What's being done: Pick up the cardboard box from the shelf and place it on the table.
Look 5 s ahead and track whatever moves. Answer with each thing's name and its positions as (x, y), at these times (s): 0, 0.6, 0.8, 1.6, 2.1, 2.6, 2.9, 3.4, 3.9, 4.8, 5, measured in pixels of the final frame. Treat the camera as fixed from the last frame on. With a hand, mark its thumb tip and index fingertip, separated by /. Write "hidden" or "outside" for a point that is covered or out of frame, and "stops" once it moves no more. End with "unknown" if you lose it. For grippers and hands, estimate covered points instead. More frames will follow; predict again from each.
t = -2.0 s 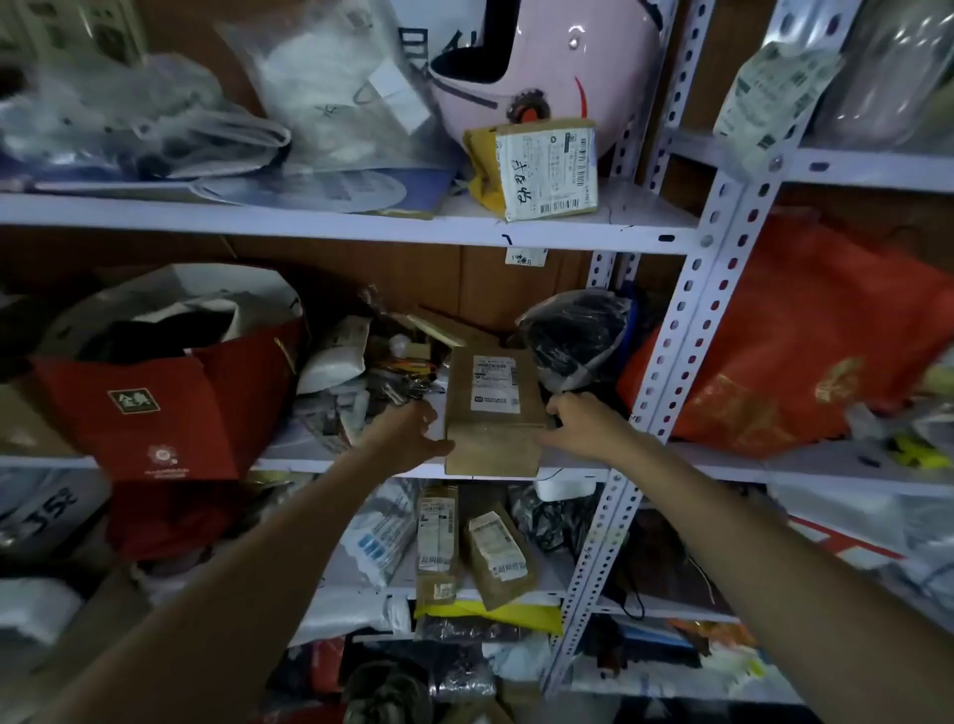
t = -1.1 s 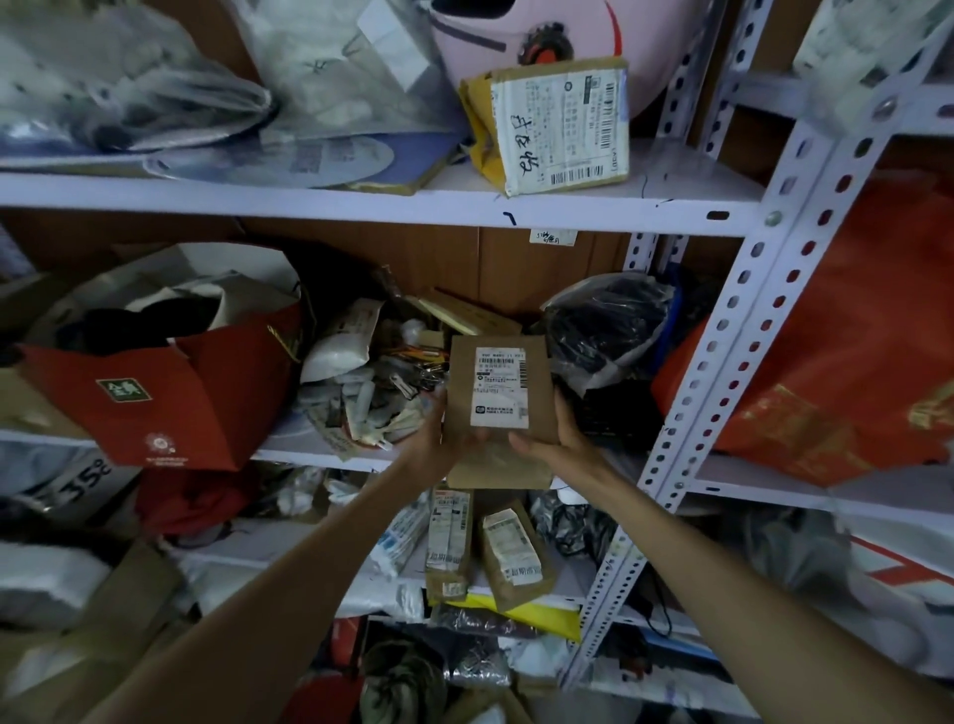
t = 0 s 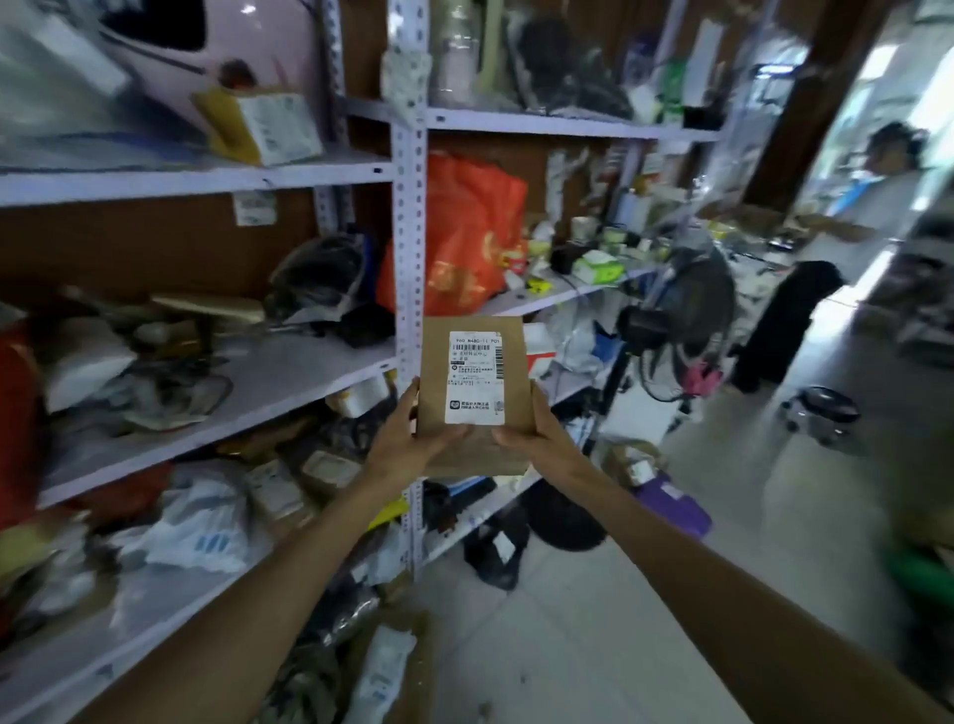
brown cardboard box with shipping label: (474, 393) outside hidden hidden hidden hidden hidden hidden hidden hidden hidden
left hand: (476, 427)/(438, 376) outside unknown
right hand: (495, 435)/(509, 383) outside unknown

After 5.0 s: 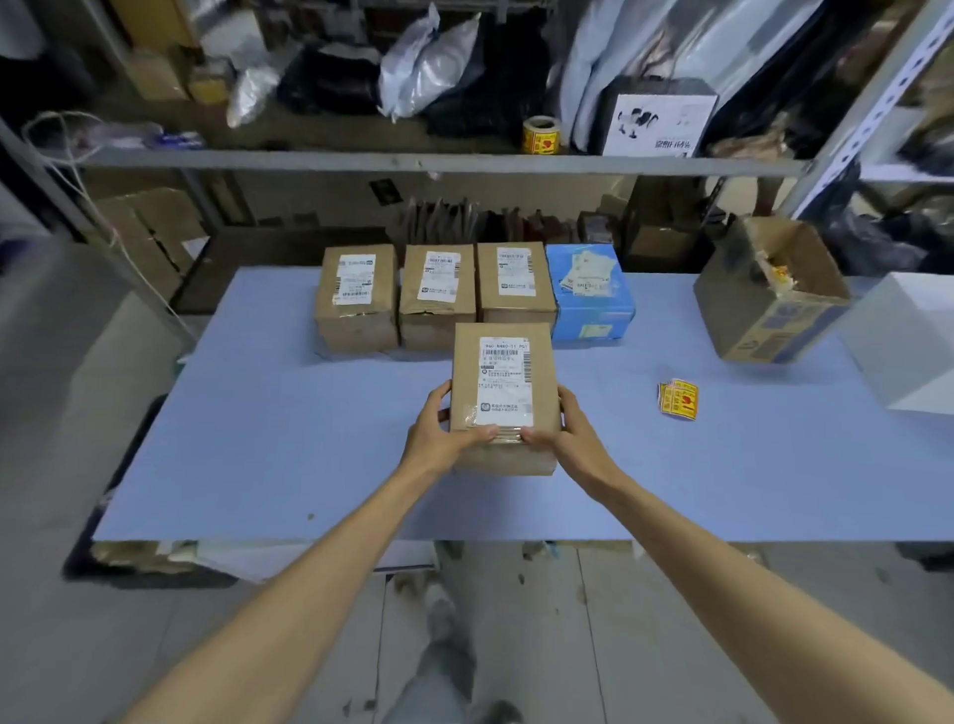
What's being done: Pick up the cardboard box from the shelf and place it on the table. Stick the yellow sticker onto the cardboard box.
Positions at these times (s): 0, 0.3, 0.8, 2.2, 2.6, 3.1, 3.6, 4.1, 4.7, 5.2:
brown cardboard box with shipping label: (504, 396) (510, 378) (538, 380) (551, 373) stops
yellow fragile sticker: (680, 399) (680, 399) (680, 399) (680, 399) (680, 399) (678, 394) (661, 397) (580, 333) (559, 329) (564, 335)
left hand: (498, 429)/(458, 377) (488, 399)/(467, 368) (524, 402)/(495, 368) (539, 391)/(509, 358) (533, 380)/(500, 350) (533, 382)/(513, 357) (531, 369)/(506, 345) (572, 333)/(566, 329) (551, 317)/(549, 318) (543, 322)/(545, 324)
right hand: (521, 436)/(537, 388) (522, 414)/(542, 375) (556, 394)/(574, 376) (570, 382)/(577, 353) (638, 392)/(642, 380) (676, 415)/(665, 407) (659, 397)/(667, 389) (576, 317)/(579, 315) (561, 315)/(565, 314) (565, 316)/(569, 314)

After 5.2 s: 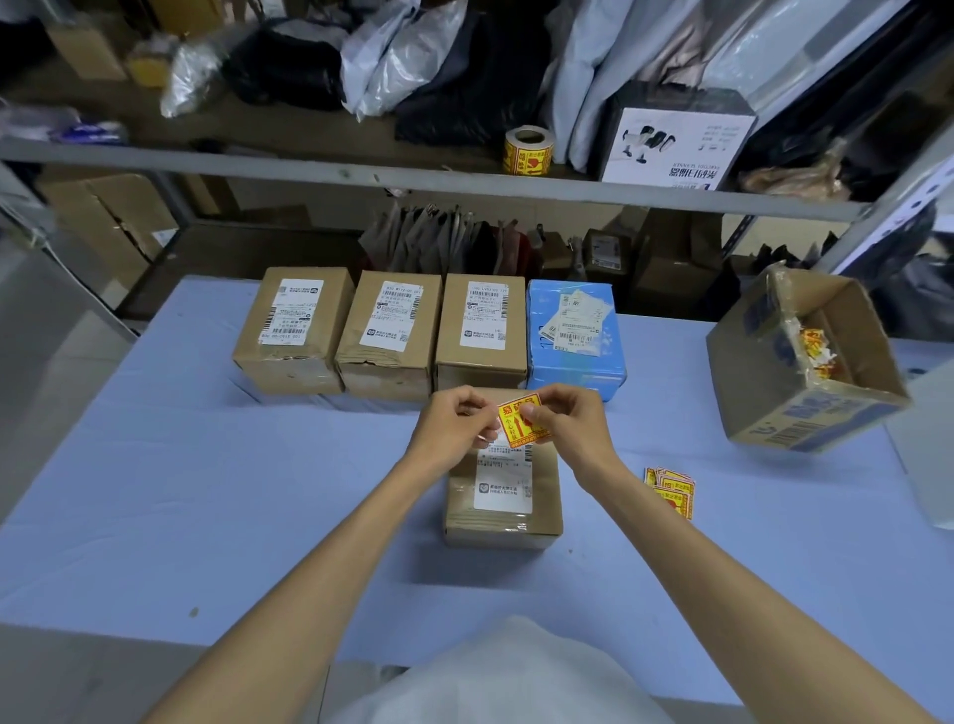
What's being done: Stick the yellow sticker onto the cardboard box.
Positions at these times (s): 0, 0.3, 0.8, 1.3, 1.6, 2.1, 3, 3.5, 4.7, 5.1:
yellow fragile sticker: (522, 421) (533, 421) (528, 421) (523, 418) (510, 403) (510, 416) (511, 415) (512, 406) stops
white sticker backing paper: hidden hidden hidden hidden hidden hidden hidden hidden (498, 403) (477, 402)
left hand: (493, 407)/(495, 409) (501, 416)/(503, 417) (500, 421)/(502, 425) (498, 420)/(501, 424) (495, 415)/(499, 417) (501, 414)/(505, 417) (505, 409)/(508, 413) (504, 399)/(506, 404) (504, 398)/(500, 401) (473, 397)/(480, 388)
right hand: (522, 402)/(525, 404) (529, 402)/(532, 400) (524, 404)/(526, 400) (533, 392)/(549, 380) (510, 416)/(511, 414) (515, 412)/(513, 404) (512, 406)/(512, 410) (527, 405)/(519, 404) (528, 399)/(520, 402) (538, 402)/(528, 403)

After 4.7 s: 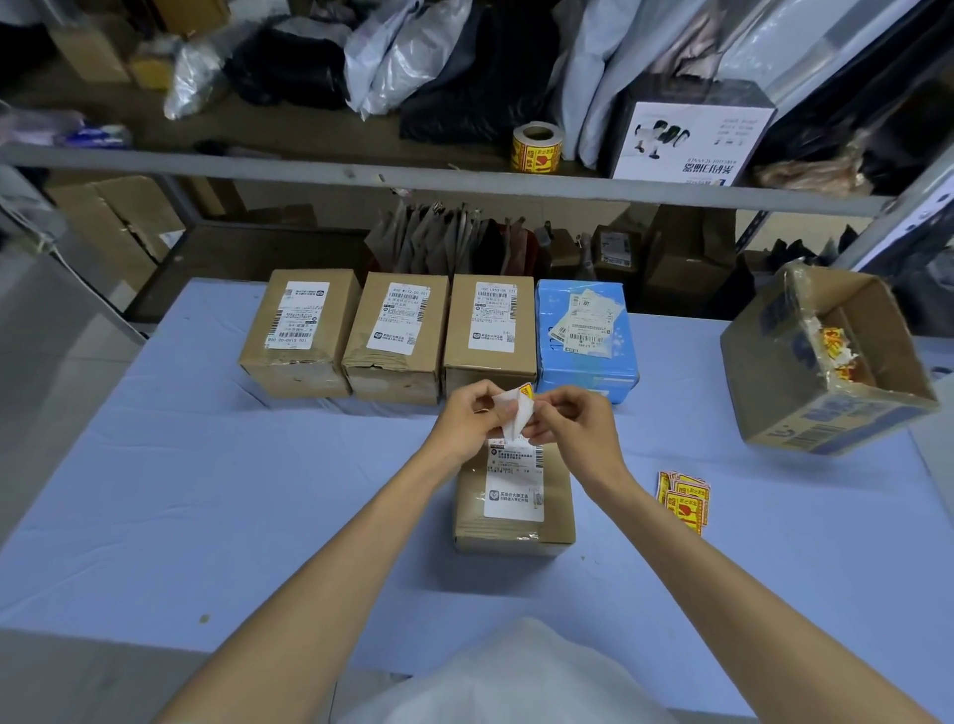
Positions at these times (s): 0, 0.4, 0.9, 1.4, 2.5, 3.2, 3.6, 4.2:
yellow fragile sticker: (523, 403) (521, 409) (523, 410) (522, 410) (528, 416) (542, 467) (542, 476) (540, 487)
white sticker backing paper: (508, 409) (487, 408) hidden hidden hidden hidden hidden hidden
left hand: (514, 404)/(511, 408) (482, 402)/(489, 393) (477, 382)/(467, 411) (474, 417)/(498, 402) (514, 412)/(509, 412) (531, 468)/(509, 451) (526, 476)/(505, 470) (525, 487)/(504, 473)
right hand: (539, 405)/(531, 408) (550, 408)/(540, 409) (556, 407)/(547, 411) (556, 408)/(544, 410) (547, 412)/(547, 411) (563, 464)/(563, 461) (561, 474)/(563, 470) (564, 483)/(571, 469)

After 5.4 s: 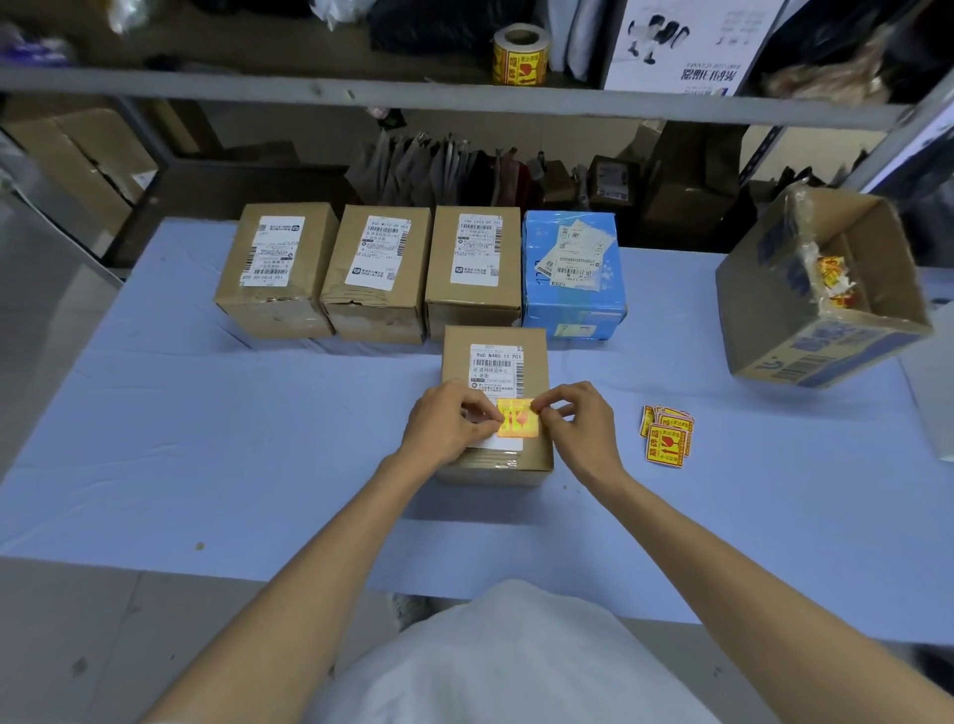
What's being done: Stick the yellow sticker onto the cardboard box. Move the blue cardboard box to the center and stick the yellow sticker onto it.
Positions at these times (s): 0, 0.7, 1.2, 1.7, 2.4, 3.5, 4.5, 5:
brown cardboard box with shipping label: (496, 403) (496, 403) (496, 403) (496, 403) (496, 403) (496, 403) (497, 404) (596, 367)
white sticker backing paper: hidden (474, 327) (508, 302) (535, 283) (581, 286) hidden hidden hidden
left hand: (502, 423)/(503, 419) (486, 323)/(500, 321) (501, 295)/(517, 297) (527, 284)/(531, 274) (579, 289)/(578, 283) (844, 235)/(845, 233) (480, 398)/(450, 367) (575, 378)/(543, 325)
right hand: (540, 407)/(531, 406) (485, 342)/(488, 325) (514, 306)/(502, 299) (543, 279)/(545, 267) (591, 288)/(576, 290) (922, 254)/(896, 251) (519, 415)/(542, 386) (611, 393)/(648, 358)

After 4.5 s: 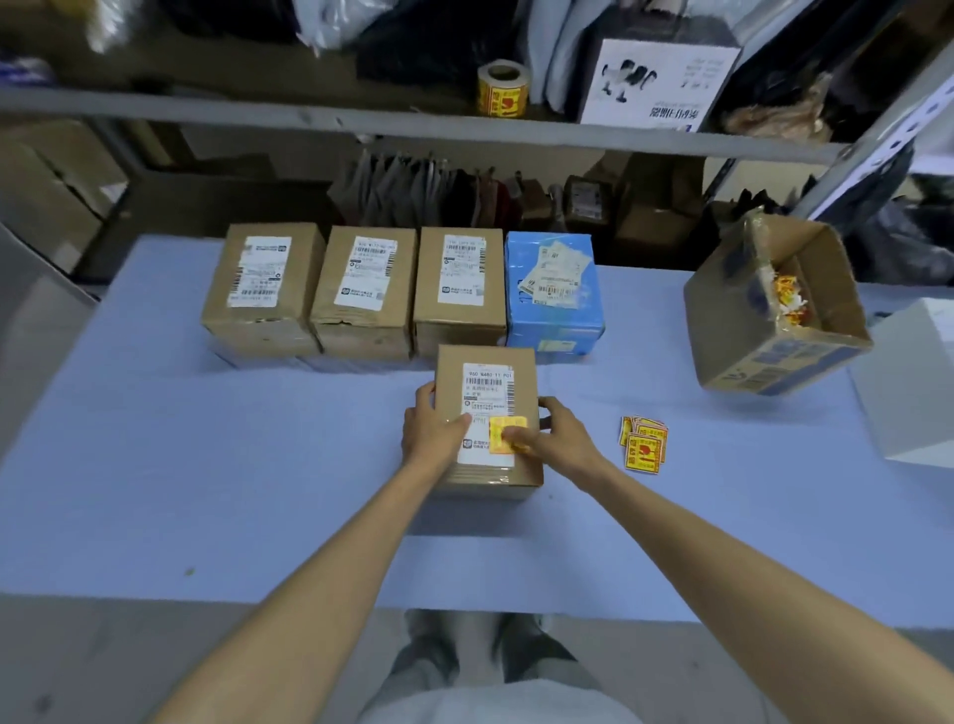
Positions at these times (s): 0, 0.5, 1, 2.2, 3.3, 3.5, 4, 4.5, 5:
brown cardboard box with shipping label: (487, 419) (581, 384) (684, 284) (618, 300) stops
blue cardboard box: (553, 291) (553, 291) (553, 291) (525, 282) (518, 350) (517, 373) (515, 434) (521, 439) (522, 439)
left hand: (471, 414)/(441, 384) (562, 395)/(530, 344) (674, 294)/(643, 260) (520, 297)/(502, 274) (494, 372)/(479, 345) (500, 400)/(477, 367) (493, 473)/(468, 410) (504, 476)/(474, 408) (498, 461)/(474, 400)
right hand: (509, 430)/(529, 401) (595, 409)/(628, 375) (702, 306)/(725, 276) (644, 306)/(655, 287) (534, 383)/(565, 356) (534, 417)/(566, 373) (539, 463)/(562, 404) (547, 471)/(575, 409) (546, 469)/(574, 409)

